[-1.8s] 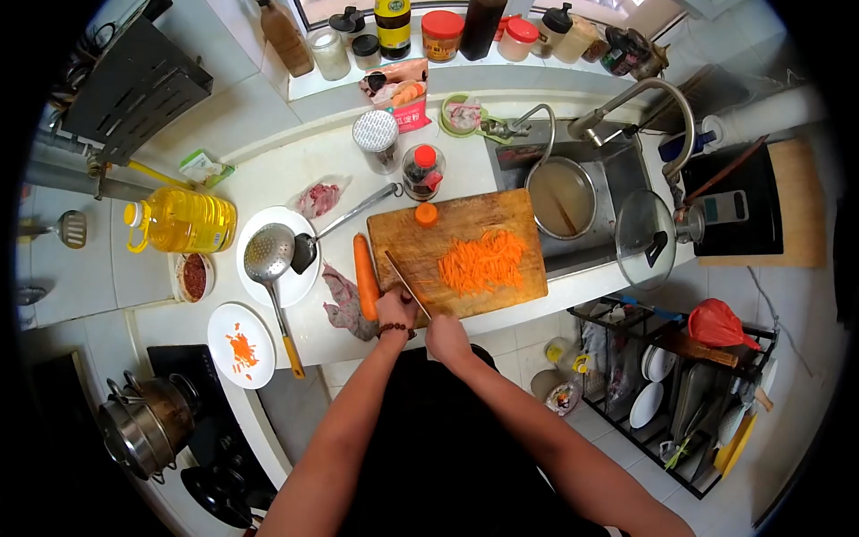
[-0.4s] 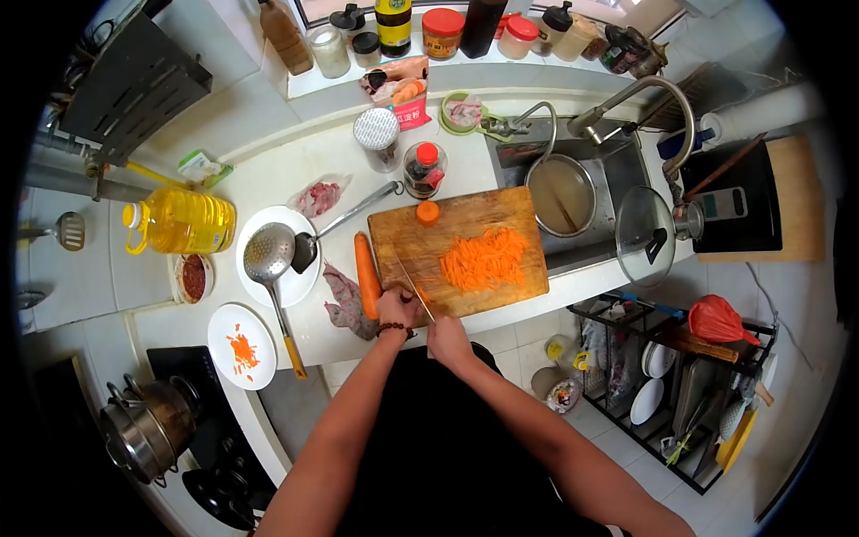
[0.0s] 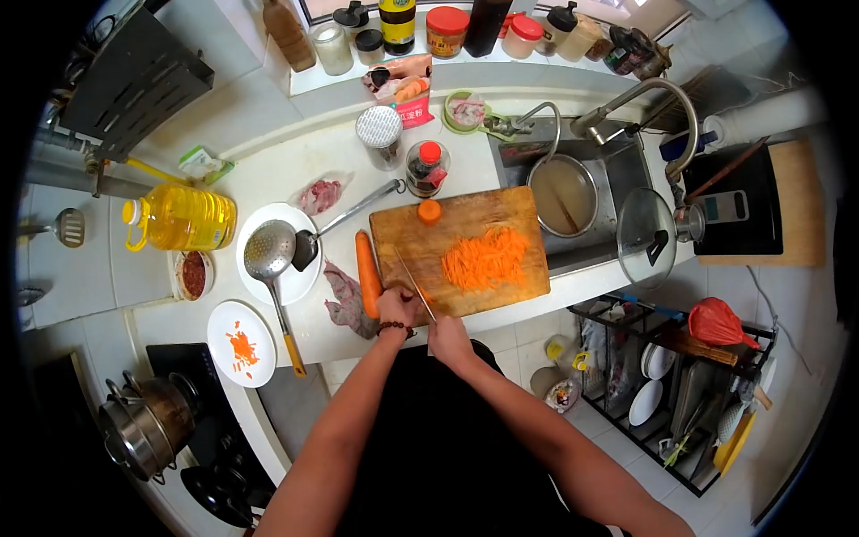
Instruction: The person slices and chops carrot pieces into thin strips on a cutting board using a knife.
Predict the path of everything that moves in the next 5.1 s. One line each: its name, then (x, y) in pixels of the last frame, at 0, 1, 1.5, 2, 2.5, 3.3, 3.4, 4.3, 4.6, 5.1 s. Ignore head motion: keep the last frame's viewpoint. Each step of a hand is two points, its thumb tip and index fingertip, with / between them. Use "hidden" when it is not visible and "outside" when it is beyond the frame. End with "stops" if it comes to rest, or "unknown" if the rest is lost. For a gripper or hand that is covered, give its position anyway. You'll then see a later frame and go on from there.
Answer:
kitchen cleaver: (416, 287) (414, 274) (425, 283) (450, 259) (505, 289) (536, 278) (562, 252) (550, 245) (561, 287) (469, 274)
short thick carrot chunk: (429, 211) (429, 211) (429, 211) (429, 211) (429, 211) (429, 211) (429, 211) (429, 211) (436, 213) (408, 281)
left hand: (417, 297)/(411, 299) (413, 296)/(411, 299) (406, 302)/(409, 303) (415, 301)/(410, 298) (418, 259)/(417, 257) (442, 262)/(440, 258) (436, 266)/(424, 256) (437, 241)/(413, 221) (446, 228)/(434, 205) (413, 279)/(401, 265)
right hand: (433, 323)/(435, 327) (431, 313)/(434, 318) (443, 320)/(446, 325) (470, 294)/(474, 298) (543, 318)/(538, 292) (563, 307)/(561, 294) (571, 290)/(569, 285) (565, 285)/(562, 277) (572, 329)/(571, 324) (481, 325)/(485, 321)

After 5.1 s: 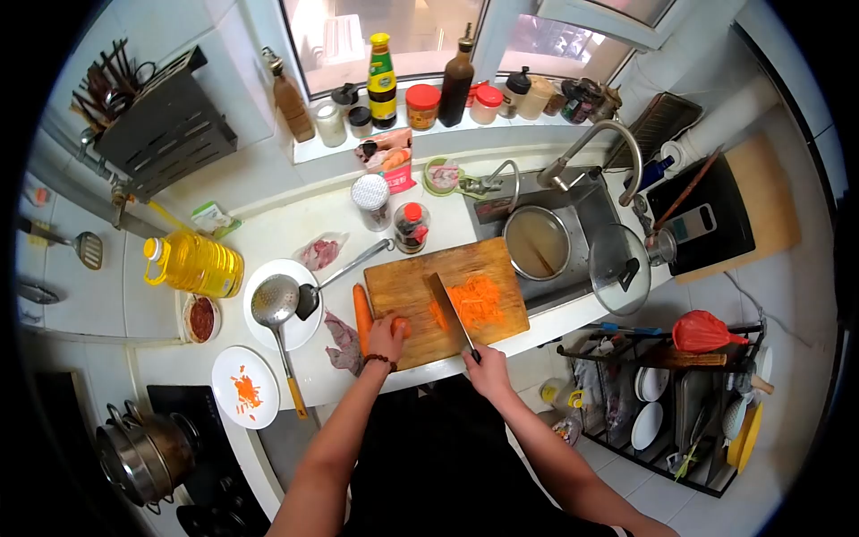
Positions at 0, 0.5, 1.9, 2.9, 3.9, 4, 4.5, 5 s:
kitchen cleaver: (451, 311) (410, 318) (389, 323) (406, 329) (414, 317) (415, 316) (429, 311) (402, 315)
left hand: (404, 323)/(393, 312) (393, 341)/(390, 317) (398, 343)/(392, 327) (399, 345)/(396, 327) (404, 329)/(394, 312) (406, 332)/(395, 316) stops
right hand: (465, 354)/(469, 351) (423, 357)/(427, 354) (415, 366)/(415, 354) (422, 360)/(423, 356) (434, 352)/(437, 353) (435, 351)/(438, 352) (444, 347)/(446, 350) (427, 356)/(429, 343)

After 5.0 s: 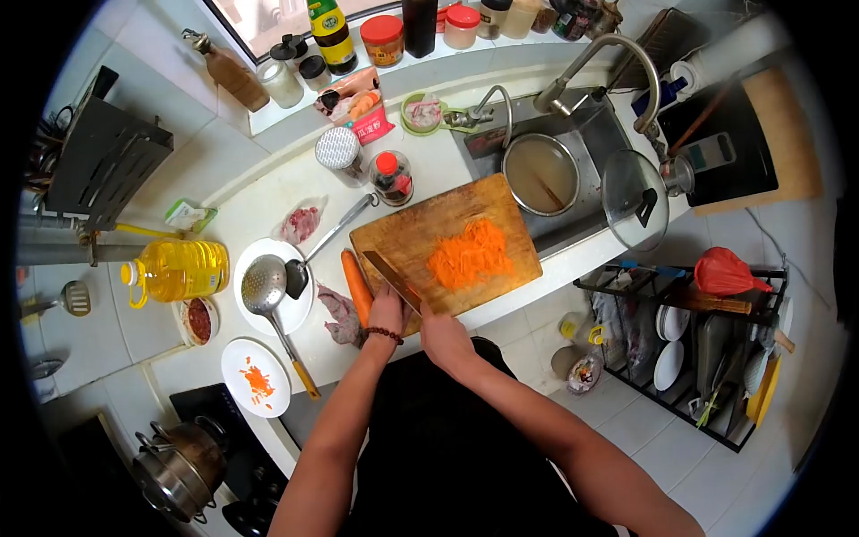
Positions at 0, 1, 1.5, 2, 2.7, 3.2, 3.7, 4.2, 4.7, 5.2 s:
right hand: (428, 325)/(429, 309) (428, 331)/(430, 322) (427, 329)/(427, 321) (424, 325)/(425, 320) (426, 314)/(429, 310) (426, 329)/(428, 325) (420, 314)/(420, 312) (427, 331)/(431, 330) stops

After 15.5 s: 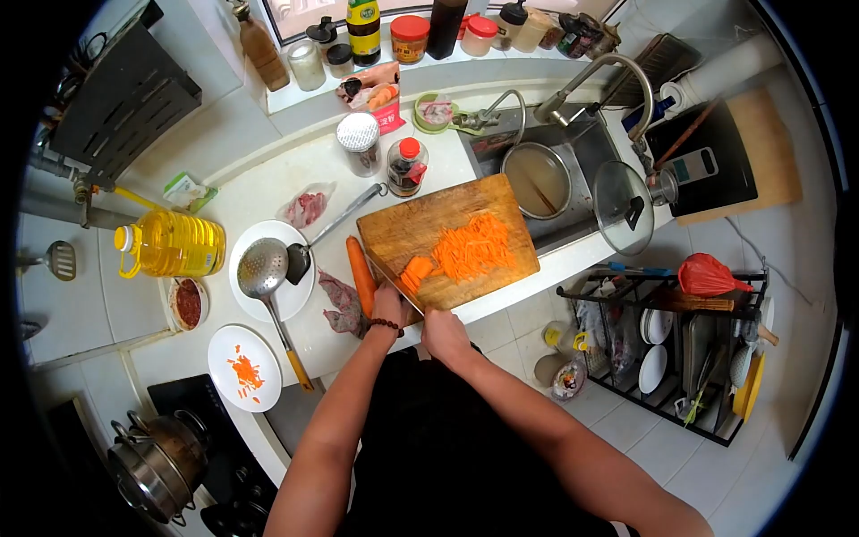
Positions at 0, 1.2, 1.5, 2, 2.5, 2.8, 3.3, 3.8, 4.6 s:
kitchen cleaver: (396, 285) (402, 283) (399, 283) (398, 277) (402, 270) (404, 272) (404, 272) (407, 271) (421, 269)
right hand: (431, 326)/(432, 325) (426, 320)/(429, 323) (424, 321)/(427, 323) (425, 319)/(426, 320) (424, 310)/(429, 313) (425, 314)/(429, 316) (425, 314)/(429, 318) (427, 313)/(433, 317) (444, 313)/(448, 315)

